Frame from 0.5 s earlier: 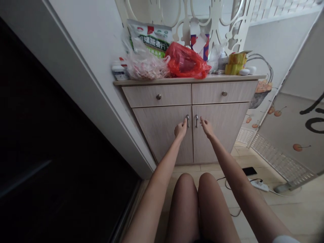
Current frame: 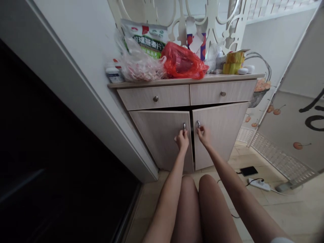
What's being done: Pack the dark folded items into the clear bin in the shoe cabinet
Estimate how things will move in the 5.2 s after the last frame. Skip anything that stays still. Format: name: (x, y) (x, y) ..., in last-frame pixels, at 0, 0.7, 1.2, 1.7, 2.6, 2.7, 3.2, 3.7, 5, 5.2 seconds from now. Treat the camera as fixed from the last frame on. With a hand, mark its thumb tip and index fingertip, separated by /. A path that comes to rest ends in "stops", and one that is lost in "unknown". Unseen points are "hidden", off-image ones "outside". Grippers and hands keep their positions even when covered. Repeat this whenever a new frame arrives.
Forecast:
light wood cabinet door: (166, 140) (149, 159) (130, 161) (110, 163) stops
light wood cabinet door: (217, 135) (239, 150) (265, 153) (270, 148) stops
clear plastic bin: hidden (193, 119) (193, 119) (193, 119) (195, 120) (196, 125) (198, 167) stops
navy patterned folded umbrella: hidden (213, 118) (213, 118) (213, 118) (213, 118) (213, 118) (213, 118) (213, 118) (211, 123) (207, 138)
left hand: (185, 132)/(187, 133) (138, 172)/(139, 173) unknown
right hand: (198, 128)/(198, 130) (249, 161)/(248, 160) (297, 169)/(299, 173) (246, 152)/(241, 147) (209, 124)/(210, 125) (212, 130)/(212, 131) (221, 176)/(220, 179) (215, 168)/(215, 163) (217, 129)/(216, 126) (219, 144)/(217, 140)

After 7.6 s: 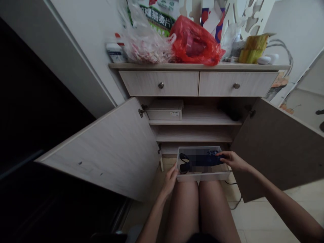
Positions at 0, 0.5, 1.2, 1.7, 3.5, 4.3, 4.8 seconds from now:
white box-shaped bin casing: (165, 110) (165, 110) (165, 110) (165, 110) (165, 110) (179, 113) (181, 114)
plain navy folded umbrella: (210, 139) (198, 162) (201, 162) stops
dark plaid folded umbrella: (231, 111) (231, 111) (228, 110) (222, 115) (209, 167) stops
left hand: (179, 167)/(180, 162) (178, 168)/(179, 164) (177, 168)/(180, 164) (177, 168)/(178, 162) (176, 148)/(175, 147) (190, 116)/(188, 111) (165, 113)/(165, 116)

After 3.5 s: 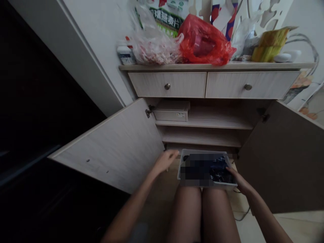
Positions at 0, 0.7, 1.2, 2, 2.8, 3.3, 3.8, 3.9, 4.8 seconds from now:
clear plastic bin: (207, 169) (209, 168) (209, 167) (230, 143) (225, 148) (227, 148) hidden hidden hidden
white box-shaped bin casing: (172, 111) (185, 114) (187, 115) (177, 136) (185, 144) (197, 146) (200, 146) (201, 146) (205, 118)
left hand: (180, 150)/(180, 149) (196, 118)/(195, 112) (171, 114)/(171, 116) (154, 140)/(156, 137) (160, 146)/(162, 144) (172, 149)/(174, 148) (176, 150)/(177, 149) (178, 148)/(179, 147) (190, 125)/(186, 123)
right hand: (225, 166)/(219, 167) (229, 167)/(223, 166) (230, 166)/(224, 165) (253, 147)/(251, 145) (238, 145)/(232, 145) (226, 142)/(221, 145) unknown

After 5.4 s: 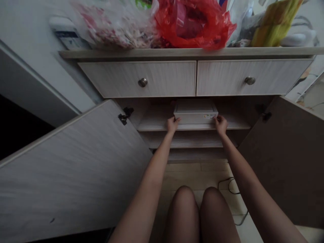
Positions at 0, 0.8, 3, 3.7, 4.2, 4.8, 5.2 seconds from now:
light wood cabinet door: (76, 174) (76, 174) (118, 171) (157, 148) (161, 142) (162, 139) (162, 137)
light wood cabinet door: (291, 165) (291, 165) hidden (240, 145) (232, 139) (229, 137) (229, 136)
left hand: (181, 118)/(178, 121) (180, 112)/(179, 114) (75, 221)/(76, 215) (178, 154)/(177, 153) (188, 135)/(189, 136) (190, 128)/(190, 129) (190, 126)/(191, 127)
right hand: (214, 116)/(214, 117) (211, 110)/(211, 111) unknown

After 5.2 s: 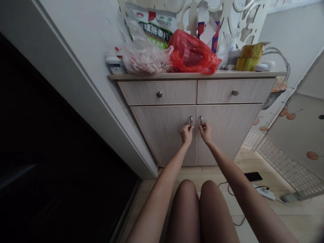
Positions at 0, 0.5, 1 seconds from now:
left hand: (192, 127)/(193, 128) (193, 127)/(192, 126) (179, 137)/(178, 129)
right hand: (199, 125)/(201, 128) (198, 123)/(202, 126) (216, 141)/(215, 128)

